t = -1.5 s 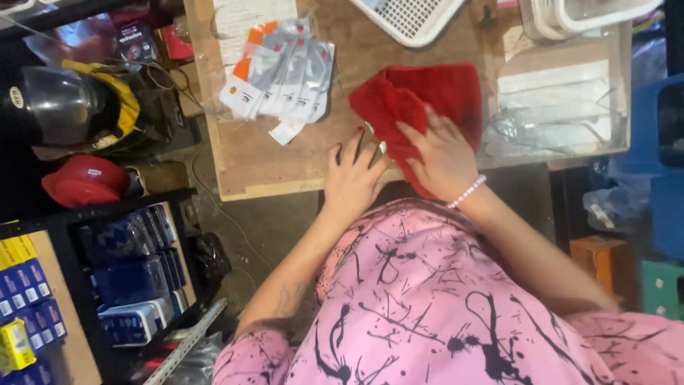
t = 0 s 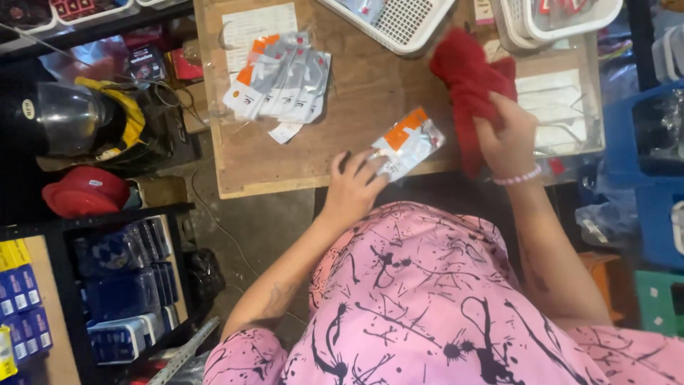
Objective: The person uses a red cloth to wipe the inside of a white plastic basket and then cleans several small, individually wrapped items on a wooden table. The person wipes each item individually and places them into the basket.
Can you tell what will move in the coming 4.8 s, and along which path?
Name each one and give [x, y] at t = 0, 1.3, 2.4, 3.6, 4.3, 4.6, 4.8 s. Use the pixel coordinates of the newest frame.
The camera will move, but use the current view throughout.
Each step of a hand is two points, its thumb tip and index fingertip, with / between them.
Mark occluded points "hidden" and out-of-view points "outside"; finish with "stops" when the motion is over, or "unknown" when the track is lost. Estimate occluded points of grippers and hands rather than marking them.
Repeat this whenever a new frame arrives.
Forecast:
red cloth: [472, 88] [409, 113] [455, 96] [446, 107] stops
orange and silver packet: [406, 145] [361, 126] [386, 124] outside outside stops
left hand: [387, 182]/[386, 176] [371, 153]/[359, 135] [380, 180]/[378, 172] outside [302, 21]/outside [270, 104]/[231, 82] [261, 123]/[228, 94]
right hand: [475, 119]/[483, 94] [391, 150]/[383, 125] [462, 110]/[469, 86] [453, 120]/[459, 101] [459, 122]/[467, 102] [453, 121]/[459, 98] [450, 122]/[459, 98]

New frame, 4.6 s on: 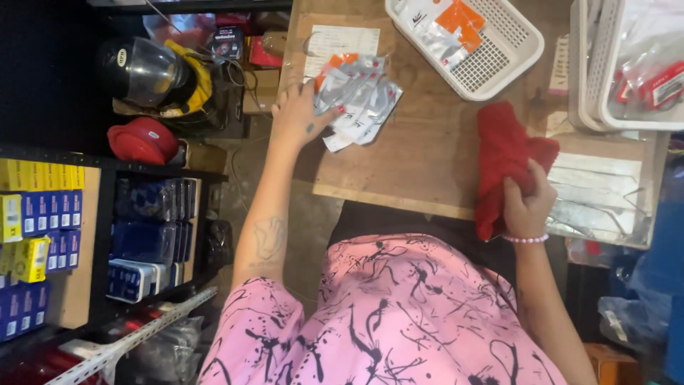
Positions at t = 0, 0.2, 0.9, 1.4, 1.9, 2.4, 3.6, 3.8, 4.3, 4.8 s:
red cloth: [508, 163] [505, 163] [541, 160] [446, 172] [520, 160] [455, 164] [495, 188] [494, 185] [489, 177] [490, 173]
orange and silver packet: [333, 88] [326, 93] [447, 162] [445, 161] [444, 161] hidden [431, 163] [430, 163] [430, 168] [434, 163]
left hand: [341, 110]/[313, 79] [326, 124]/[306, 90] [416, 178]/[416, 177] [420, 236]/[423, 212] [418, 210]/[440, 196] [422, 211]/[434, 203] [446, 211]/[441, 183] [443, 206]/[445, 177] [445, 206]/[442, 186] [438, 206]/[439, 194]
right hand: [507, 177]/[521, 157] [504, 177]/[521, 157] [571, 172]/[577, 155] [418, 212]/[415, 175] [485, 169]/[493, 151] [428, 192]/[427, 171] [454, 184]/[447, 171] [444, 167]/[451, 140] [448, 144]/[459, 135] [464, 138]/[475, 131]

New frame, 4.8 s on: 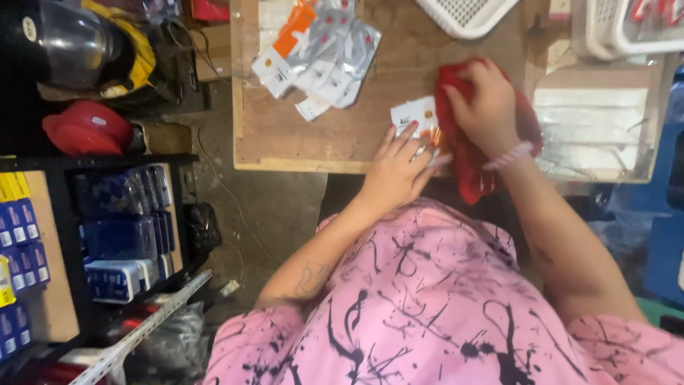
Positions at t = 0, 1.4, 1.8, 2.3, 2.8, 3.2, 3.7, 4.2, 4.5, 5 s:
red cloth: [483, 126] [467, 124] [470, 122] [554, 125] [472, 123] [507, 110] [508, 108] [514, 105] [504, 111] [503, 111]
orange and silver packet: [421, 123] [407, 146] [411, 143] [416, 129] [394, 140] [413, 118] outside outside outside outside
orange and silver packet: hidden hidden hidden hidden hidden hidden hidden hidden [307, 25] [320, 32]
left hand: [431, 170]/[430, 157] [422, 174]/[421, 162] [425, 173]/[423, 164] [393, 134]/[389, 132] [393, 135]/[385, 142] [385, 130]/[374, 136] outside outside [306, 57]/[270, 35] [311, 73]/[311, 58]
right hand: [451, 90]/[463, 80] [406, 114]/[408, 108] [415, 112]/[418, 109] [617, 108]/[630, 92] [421, 151]/[420, 134] [476, 108]/[486, 94] [491, 105]/[498, 96] [497, 104]/[504, 98] [483, 109]/[494, 98] [487, 102]/[500, 89]

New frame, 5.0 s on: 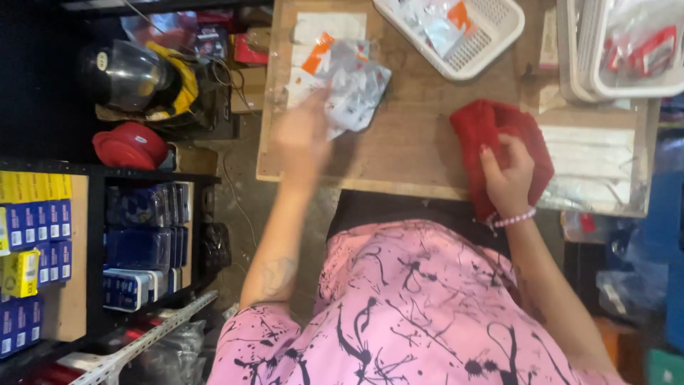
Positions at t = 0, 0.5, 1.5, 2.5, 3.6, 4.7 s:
red cloth: [500, 155] [554, 152] [505, 127] [514, 152] [523, 155] [534, 155]
orange and silver packet: [337, 80] [452, 143] [434, 136] [423, 141] [435, 142] [440, 141]
left hand: [327, 111]/[328, 100] [424, 176]/[429, 156] [441, 196]/[429, 156] [453, 190]/[455, 157] [455, 197]/[461, 160] [457, 196]/[464, 160]
right hand: [485, 146]/[497, 136] [587, 139]/[607, 123] [534, 110]/[534, 96] [472, 164]/[467, 141] [478, 176]/[472, 162] [487, 163]/[488, 163]

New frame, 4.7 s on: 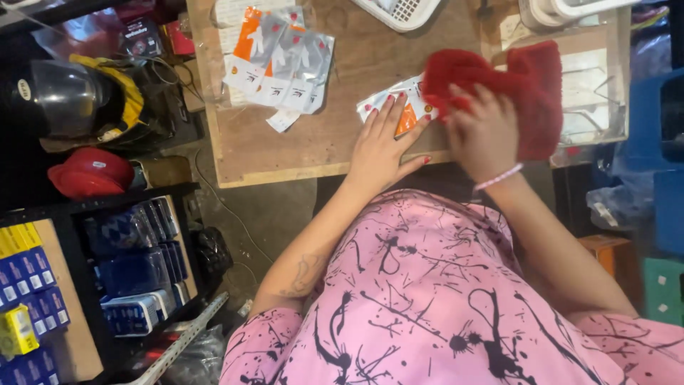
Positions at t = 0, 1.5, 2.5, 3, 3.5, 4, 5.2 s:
red cloth: [497, 98] [448, 118] [445, 119] [458, 121] [459, 117] [443, 125] [455, 99]
orange and silver packet: [399, 105] [365, 113] [375, 161] [379, 160] [367, 109] hidden [391, 133]
left hand: [428, 159]/[427, 120] [380, 154]/[376, 138] [383, 135]/[382, 117] [382, 131]/[383, 103] [389, 145]/[385, 100] [386, 142]/[371, 91] [402, 140]/[360, 87]
right hand: [450, 118]/[452, 118] [382, 159]/[375, 132] [380, 150]/[385, 123] [416, 161]/[409, 138] [393, 153]/[388, 128] [378, 152]/[377, 137] [447, 83]/[437, 59]

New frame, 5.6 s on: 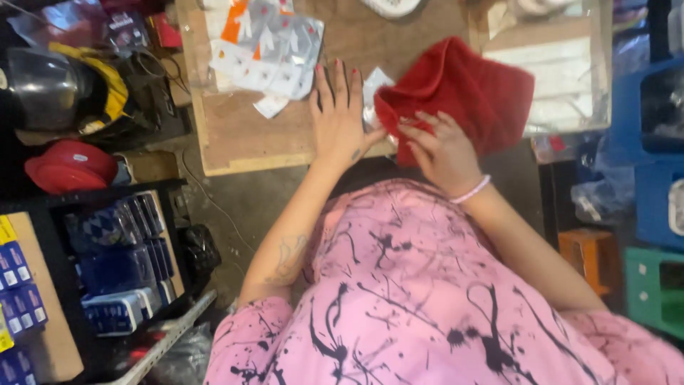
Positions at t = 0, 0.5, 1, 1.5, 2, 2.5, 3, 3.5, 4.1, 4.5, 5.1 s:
red cloth: [457, 98] [501, 122] [469, 174] [440, 142] [431, 138] [438, 130] [501, 87] [447, 106] [442, 99] stops
orange and silver packet: [378, 102] [398, 127] [436, 132] [423, 63] outside outside outside outside hidden hidden hidden
orange and silver packet: hidden hidden hidden hidden hidden [259, 48] [401, 85] [401, 55] [398, 47] stops
left hand: [388, 132]/[352, 73] [388, 129]/[370, 98] [390, 129]/[391, 143] [394, 67]/[381, 46] outside [259, 58]/[239, 43] [395, 125]/[386, 106] [400, 160]/[389, 132] [386, 157]/[389, 126] [388, 159]/[389, 134] [387, 156]/[390, 128]
right hand: [412, 144]/[399, 130] [549, 117]/[544, 104] [451, 148]/[444, 134] [443, 106]/[441, 106] [450, 98]/[435, 100] [461, 90]/[447, 85] [605, 52]/[579, 19] [392, 109]/[384, 84] [385, 87]/[398, 68] [386, 109]/[408, 63] [388, 89]/[408, 60]

